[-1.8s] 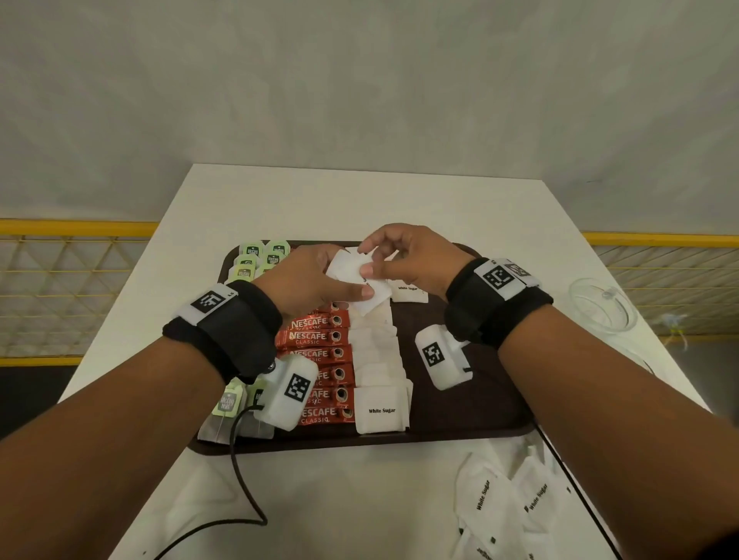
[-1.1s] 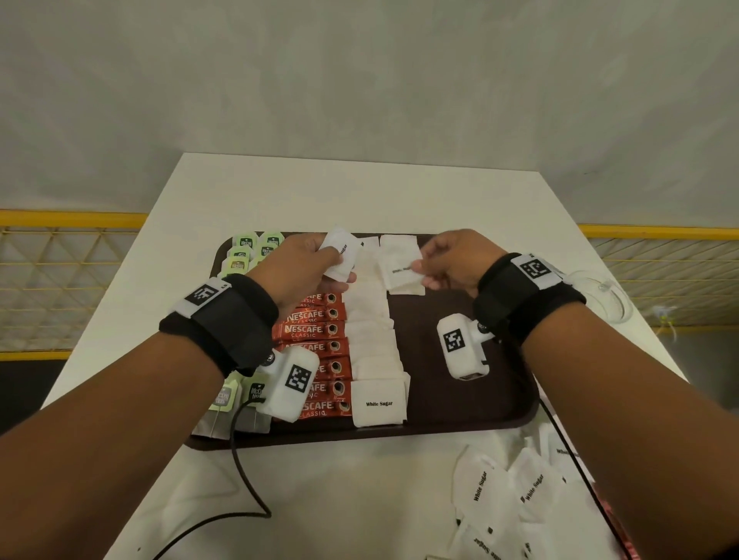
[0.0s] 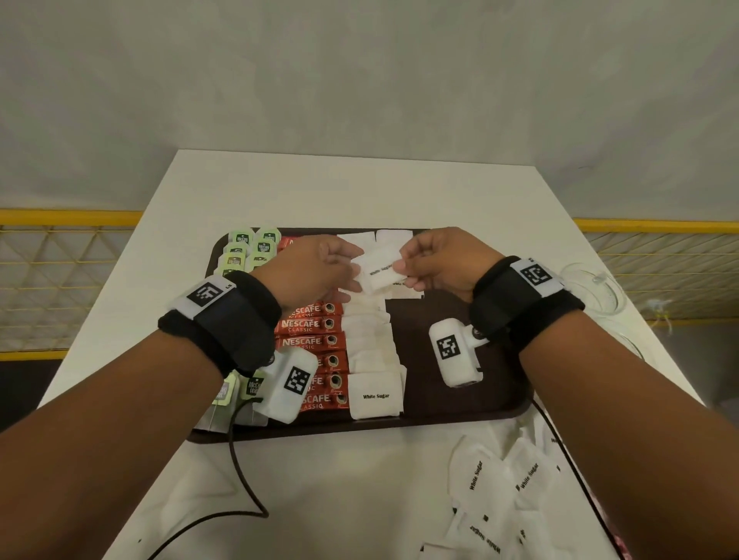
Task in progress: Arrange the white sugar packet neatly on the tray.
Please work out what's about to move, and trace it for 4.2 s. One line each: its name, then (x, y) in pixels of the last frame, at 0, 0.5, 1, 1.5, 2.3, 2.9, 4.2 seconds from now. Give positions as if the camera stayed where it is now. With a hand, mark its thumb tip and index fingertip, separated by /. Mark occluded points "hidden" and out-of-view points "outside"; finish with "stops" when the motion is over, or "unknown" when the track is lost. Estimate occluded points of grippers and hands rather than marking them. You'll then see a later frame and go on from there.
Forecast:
white sugar packet: (380, 267) (403, 293) (405, 293) (405, 293) (405, 293) (405, 293) hidden
bunch of white sugar packets: (499, 494) (499, 494) (499, 494) (499, 494) (497, 505) (496, 511) (417, 355)
left hand: (356, 271)/(364, 258) (339, 263)/(343, 253) (417, 313)/(424, 311) (504, 512)/(474, 453) outside/(479, 489) (516, 551)/(474, 496) (444, 360)/(443, 337)
right hand: (396, 270)/(400, 264) (415, 293)/(426, 298) (476, 308)/(491, 321) outside/(590, 532) outside/(571, 559) outside (459, 378)/(482, 339)

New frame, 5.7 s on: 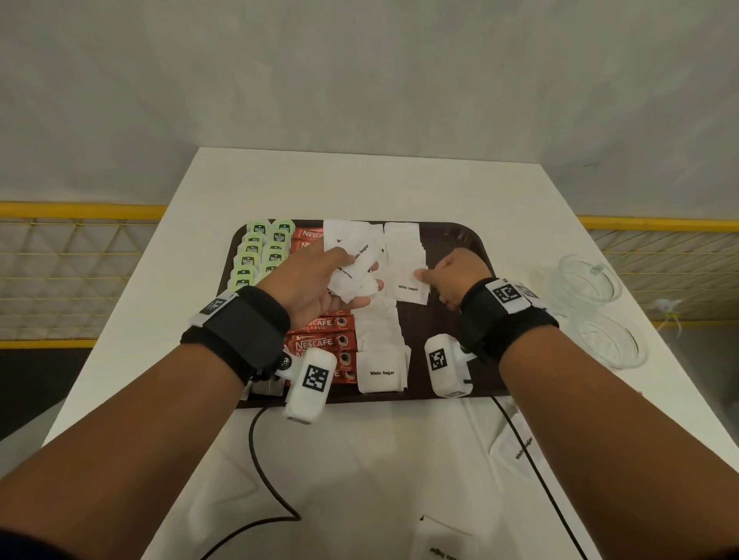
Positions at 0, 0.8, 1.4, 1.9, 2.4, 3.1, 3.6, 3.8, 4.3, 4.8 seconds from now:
bunch of white sugar packets: (353, 268) (345, 279) (356, 305) (353, 282) (358, 276) (352, 279) (341, 289) (344, 289) (368, 285) (348, 290)
white sugar packet: hidden hidden hidden (394, 278) (399, 278) (417, 266) (418, 306) (417, 309) (422, 315) hidden
white sugar packet: hidden hidden hidden hidden hidden hidden hidden hidden (393, 313) (421, 316)
left hand: (355, 257)/(365, 242) (357, 271)/(362, 256) (364, 292)/(378, 284) (376, 276)/(371, 262) (378, 271)/(376, 257) (376, 271)/(368, 264) (349, 287)/(355, 273) (348, 292)/(358, 273) (392, 304)/(385, 276) (356, 292)/(360, 274)
right hand: (412, 270)/(435, 280) (430, 298)/(436, 297) (380, 241)/(388, 251) (402, 267)/(407, 263) (405, 277)/(411, 272) (422, 258)/(423, 256) (417, 298)/(421, 292) (414, 297)/(433, 285) (387, 296)/(391, 279) (432, 318)/(439, 310)

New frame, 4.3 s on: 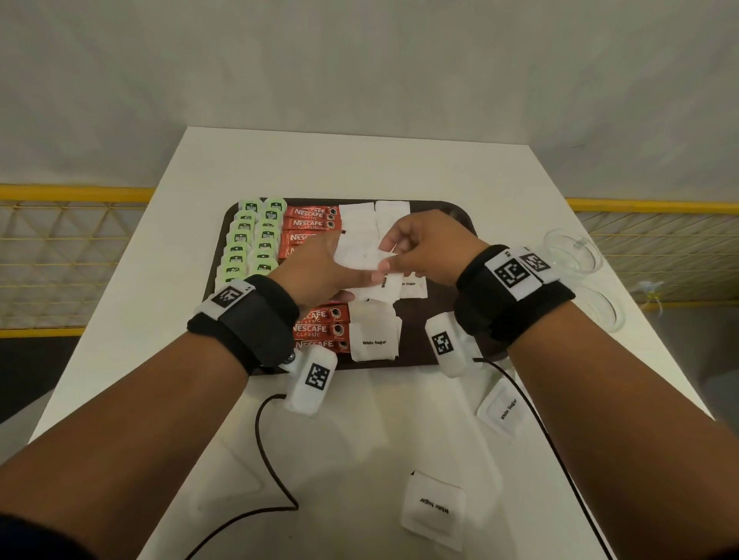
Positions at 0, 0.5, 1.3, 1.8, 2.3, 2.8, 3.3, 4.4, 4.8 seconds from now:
bunch of white sugar packets: (360, 256) (341, 263) (359, 266) (344, 281) (366, 308) (348, 296) (351, 294) (352, 286) hidden
white sugar packet: (385, 284) (412, 289) (414, 298) hidden hidden hidden hidden hidden hidden
white sugar packet: hidden hidden (388, 288) (417, 304) (415, 310) hidden hidden hidden hidden
left hand: (383, 274)/(376, 248) (348, 264)/(352, 247) (378, 277)/(376, 254) (348, 279)/(360, 261) (375, 309)/(371, 283) (347, 291)/(361, 278) (347, 281)/(362, 250) (353, 292)/(361, 264) (353, 298)/(357, 257)
right hand: (378, 267)/(382, 251) (422, 291)/(429, 283) (393, 270)/(397, 265) (427, 299)/(435, 296) (386, 269)/(398, 273) (440, 302)/(449, 298) (443, 280)/(438, 282) (429, 305)/(431, 300) (423, 305)/(434, 294)

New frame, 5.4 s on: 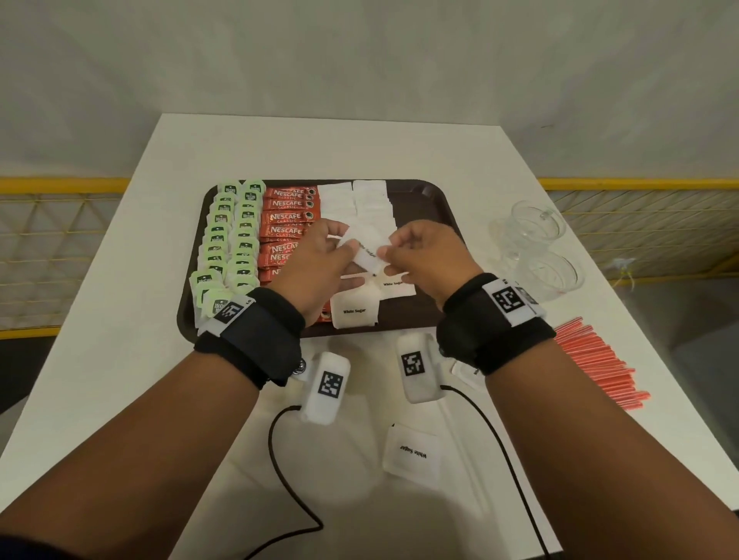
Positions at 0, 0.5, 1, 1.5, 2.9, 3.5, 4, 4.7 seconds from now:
white sugar packet: (367, 249) (400, 292) (397, 298) stops
white sugar packet: (469, 372) (469, 372) (469, 372) (473, 384) hidden (488, 368) (490, 351) (433, 290)
small bunch of white sugar packets: hidden hidden hidden hidden (443, 402) (449, 403) (442, 393) (349, 297)
left hand: (355, 242)/(353, 233) (350, 258)/(349, 251) (391, 318)/(394, 321) (423, 472)/(420, 423) (456, 437)/(446, 349) (457, 441)/(443, 380) (448, 419)/(442, 372) (362, 309)/(339, 264)
right hand: (380, 249)/(390, 248) (410, 280)/(411, 278) (471, 306)/(470, 305) (474, 393)/(469, 363) (455, 388)/(440, 360) (488, 364)/(491, 348) (493, 353)/(490, 334) (442, 285)/(423, 276)

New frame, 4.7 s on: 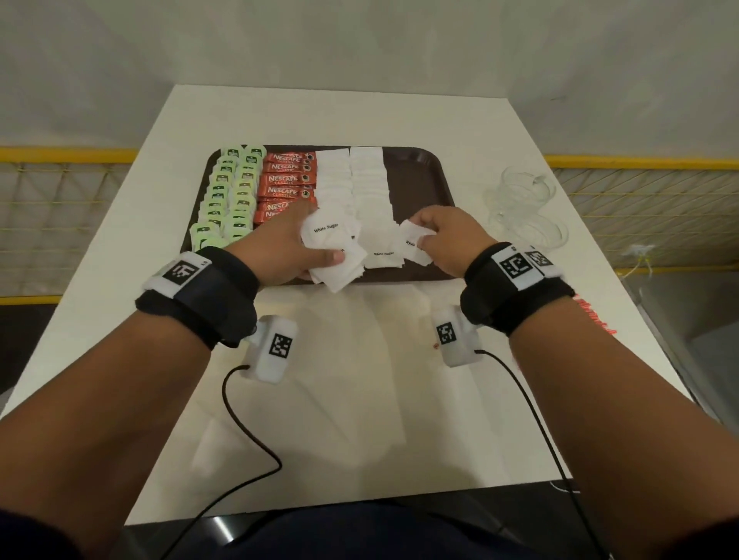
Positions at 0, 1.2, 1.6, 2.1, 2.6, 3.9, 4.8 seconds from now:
white sugar packet: (413, 241) (373, 248) (373, 248) (373, 248) hidden hidden hidden
small bunch of white sugar packets: (333, 245) (329, 225) (333, 215) (322, 216) (315, 219) (347, 236) (332, 234)
white sugar packet: hidden hidden (355, 234) (398, 242) (381, 258) hidden hidden
white sugar packet: hidden hidden hidden hidden hidden (367, 259) (382, 257)
left hand: (343, 255)/(325, 215) (342, 230)/(325, 203) (350, 246)/(333, 201) (330, 236)/(314, 198) (323, 239)/(307, 202) (345, 226)/(342, 219) (325, 222)/(320, 216)
right hand: (423, 239)/(407, 231) (343, 220)/(359, 224) (363, 217)/(371, 219) (393, 222)/(384, 223) (384, 268)/(377, 240) (360, 248)/(373, 224) (382, 259)/(407, 261)

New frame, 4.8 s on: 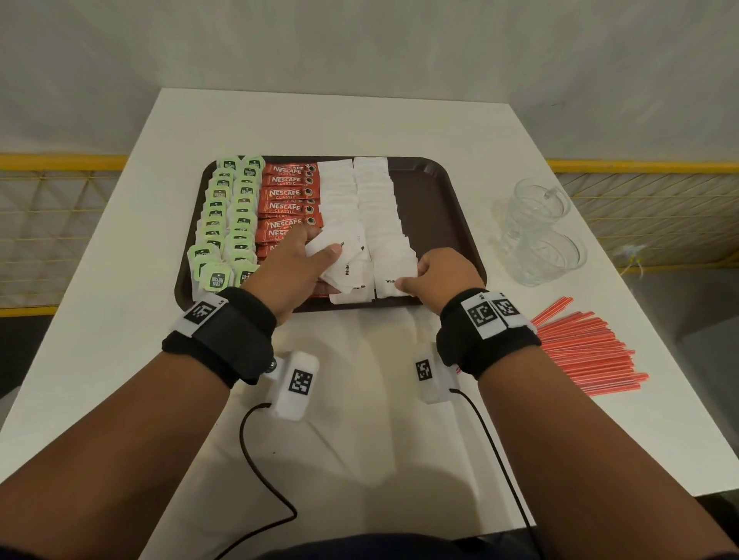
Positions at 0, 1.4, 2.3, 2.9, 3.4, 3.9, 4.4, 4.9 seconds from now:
small bunch of white sugar packets: (342, 256) (345, 257) (351, 267) (299, 258) (289, 264) (293, 268) (319, 260) (327, 260)
white sugar packet: hidden (388, 253) (397, 283) hidden hidden hidden hidden hidden
white sugar packet: hidden hidden hidden hidden hidden hidden (347, 273) (401, 283)
left hand: (336, 245)/(329, 236) (351, 263)/(346, 243) (349, 274)/(344, 252) (308, 256)/(300, 237) (295, 261)/(287, 243) (293, 264)/(291, 247) (334, 271)/(327, 247) (332, 259)/(327, 243)
right hand: (395, 281)/(421, 282) (403, 248)/(408, 246) (402, 241)/(415, 245) (356, 277)/(359, 270) (351, 289)/(348, 278) (355, 282)/(357, 256) (346, 262)/(350, 245) (412, 286)/(426, 279)

